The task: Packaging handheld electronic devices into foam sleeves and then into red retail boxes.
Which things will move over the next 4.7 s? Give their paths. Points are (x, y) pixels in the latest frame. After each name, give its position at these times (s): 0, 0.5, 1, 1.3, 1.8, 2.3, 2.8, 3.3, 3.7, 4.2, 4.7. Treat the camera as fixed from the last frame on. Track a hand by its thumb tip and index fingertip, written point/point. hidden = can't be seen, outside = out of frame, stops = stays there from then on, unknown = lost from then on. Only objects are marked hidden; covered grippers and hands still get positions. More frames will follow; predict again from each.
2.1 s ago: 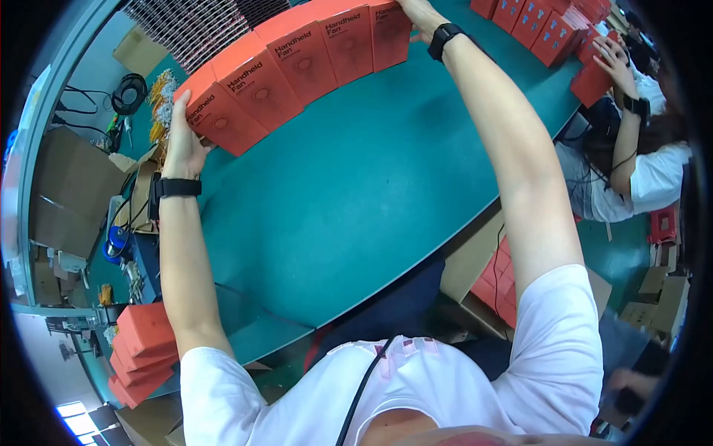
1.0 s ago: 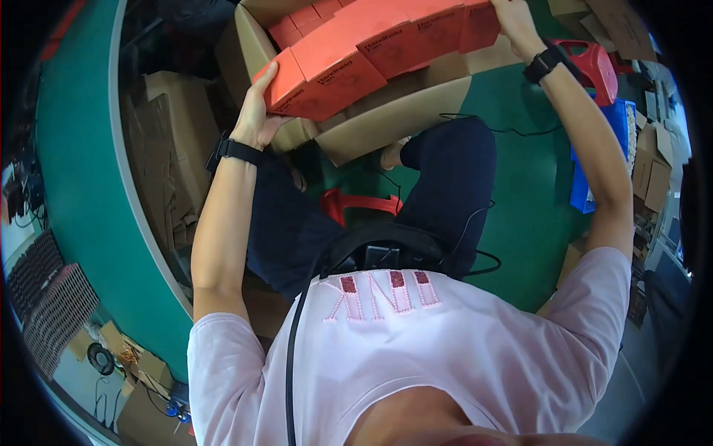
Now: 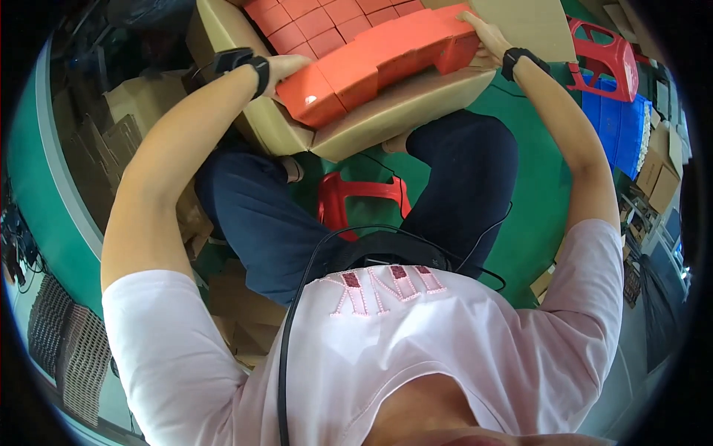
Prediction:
row of red fan boxes: (379, 61) (381, 63) (395, 60) (400, 60) (398, 69) (398, 67) (397, 74) (372, 86) (359, 94) (368, 70) (363, 92)
single red fan box: hidden hidden hidden hidden hidden hidden hidden (334, 105) (331, 49) (424, 53) (348, 41)
left hand: (315, 65)/(319, 76) (358, 73)/(330, 67) (401, 79)/(385, 40) (391, 81)/(381, 42) (380, 100)/(381, 61) (387, 93)/(370, 57) (385, 108)/(379, 70) (334, 124)/(340, 86) (328, 54)/(310, 2) (420, 64)/(409, 24) (349, 47)/(319, 13)
right hand: (458, 14)/(461, 25) (438, 17)/(444, 21) (442, 18)/(453, 13) (420, 36)/(430, 1) (431, 31)/outside (413, 70)/(434, 32) (418, 58)/(426, 38) (403, 69)/(417, 54) (376, 95)/(389, 69) (446, 27)/(453, 0) (411, 93)/(415, 90)

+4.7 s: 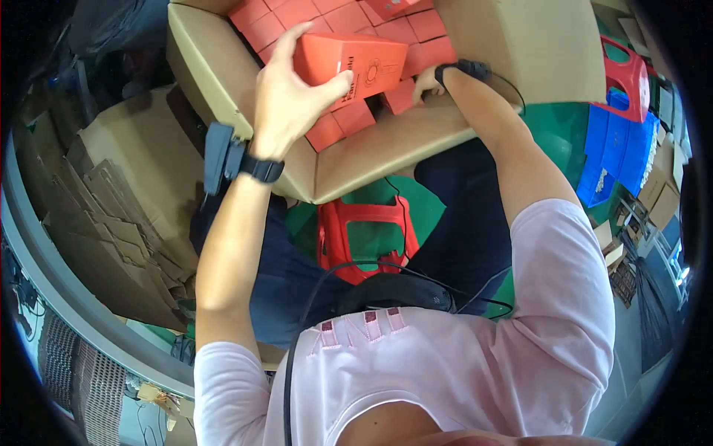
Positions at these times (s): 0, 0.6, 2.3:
row of red fan boxes: (368, 114) hidden (433, 99)
single red fan box: (354, 65) (414, 70) (415, 107)
left hand: (356, 74)/(317, 25) (416, 87)/(393, 38) (417, 119)/(430, 109)
right hand: (420, 109)/(422, 103) (477, 83)/(483, 78) (478, 97)/(494, 61)

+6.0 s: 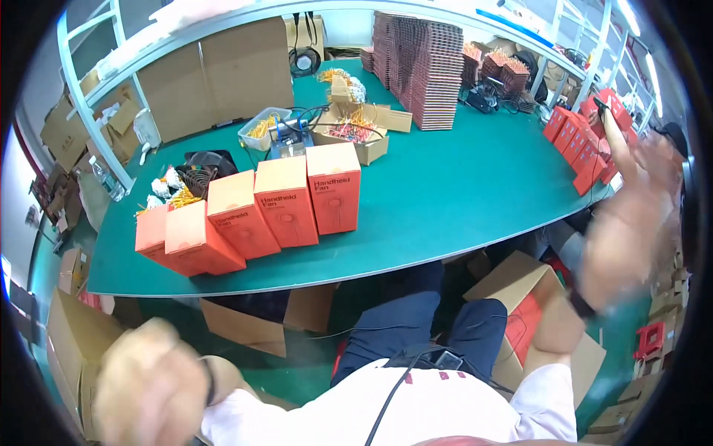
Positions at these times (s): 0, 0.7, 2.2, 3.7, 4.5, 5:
red handheld fan retail box: (334, 187) (453, 217) (464, 187) (467, 197) (476, 206) (422, 201)
white foam sleeve: hidden hidden hidden hidden (482, 194) (449, 201)
clear plastic tray: hidden hidden hidden hidden (492, 198) (457, 204)
left hand: (211, 406)/(185, 345) (411, 190)/(444, 193) (461, 167)/(466, 150) (465, 220)/(476, 171) (481, 230)/(468, 171) (448, 221)/(458, 185)
right hand: (555, 161)/(555, 126) (462, 257)/(495, 209) (475, 160)/(483, 152) (508, 202)/(493, 204) (490, 207)/(496, 182) (463, 195)/(458, 195)

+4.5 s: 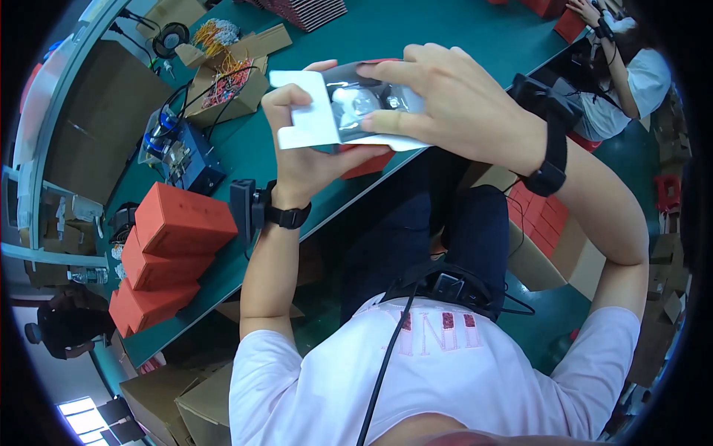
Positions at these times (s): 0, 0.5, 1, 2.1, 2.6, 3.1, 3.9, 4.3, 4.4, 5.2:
red handheld fan retail box: (359, 125) (310, 137) (299, 145) (300, 141) (304, 135) (299, 141) stops
white foam sleeve: (356, 106) (350, 113) (378, 104) (384, 70) (438, 25) (380, 138) (383, 197) (389, 225) (386, 229) (324, 190)
clear plastic tray: (377, 103) (360, 113) (382, 109) (396, 99) stops
left hand: (385, 152)/(311, 92) (356, 142)/(342, 94) (362, 133)/(344, 98) (368, 130)/(342, 101) (370, 126)/(339, 62) (306, 196)/(324, 159) (277, 221)/(299, 182) (350, 233)/(340, 189) (355, 239)/(348, 187) (266, 182)/(323, 142)
right hand: (378, 119)/(380, 73) (363, 97)/(362, 96) (398, 82)/(410, 81) outside/(414, 20) outside (594, 71)/(577, 45) (491, 196)/(465, 189) (449, 204)/(439, 199) (433, 232)/(427, 218) (417, 251)/(410, 203)

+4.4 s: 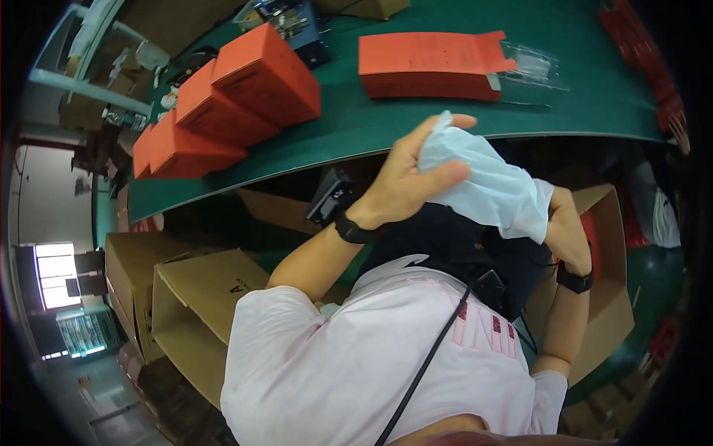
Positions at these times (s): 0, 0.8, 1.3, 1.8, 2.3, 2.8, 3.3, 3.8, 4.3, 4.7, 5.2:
white foam sleeve: (485, 181) (453, 109) (460, 112) (471, 117) (458, 118) (484, 118) (548, 137) (570, 165) (570, 129) (610, 71) (512, 59)
grey handheld fan: hidden (518, 198) (517, 196) (504, 205) (502, 190) (512, 204) (577, 223) hidden hidden hidden hidden
left hand: (466, 169)/(468, 122) (405, 67)/(473, 67) (430, 72)/(471, 81) (440, 77)/(481, 85) (424, 74)/(466, 74) (475, 83)/(490, 74) (558, 141)/(576, 152) (559, 134)/(569, 135) (575, 201)/(573, 157) (528, 106)/(520, 26) (474, 63)/(466, 0)
right hand: (516, 212)/(514, 196) (509, 216)/(523, 168) (502, 207)/(533, 173) (513, 195)/(485, 193) (513, 210)/(489, 196) (528, 206)/(523, 166) (596, 181)/(554, 167) (561, 242)/(606, 212) (578, 207)/(583, 168) (598, 86)/(592, 65) (549, 77)/(530, 43)

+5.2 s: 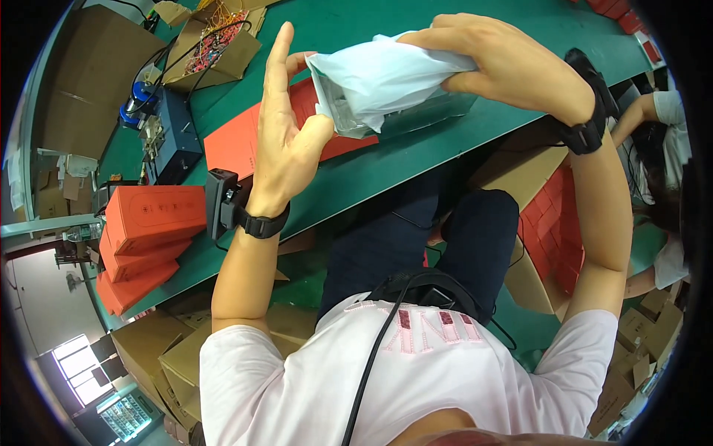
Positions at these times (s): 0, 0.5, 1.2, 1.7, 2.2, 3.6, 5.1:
red handheld fan retail box: (262, 136) (267, 139) (268, 140) (264, 138) (252, 169) (224, 201) (240, 263)
white foam sleeve: (384, 76) (402, 84) (413, 68) (410, 72) hidden (232, 125) (209, 159)
clear plastic tray: (401, 106) (400, 100) (416, 104) (412, 95) (306, 108) (211, 170) (197, 199)
left hand: (322, 120)/(288, 31) (370, 120)/(365, 95) (382, 112)/(376, 66) (385, 114)/(369, 62) (307, 98)/(283, 30) (242, 165)/(184, 58) (260, 202)/(203, 95)
right hand: (445, 78)/(406, 38) (427, 65)/(417, 47) (442, 56)/(447, 51) (436, 58)/(440, 68) (332, 102)/(305, 83) (259, 137)/(279, 69) (256, 139)/(241, 101)

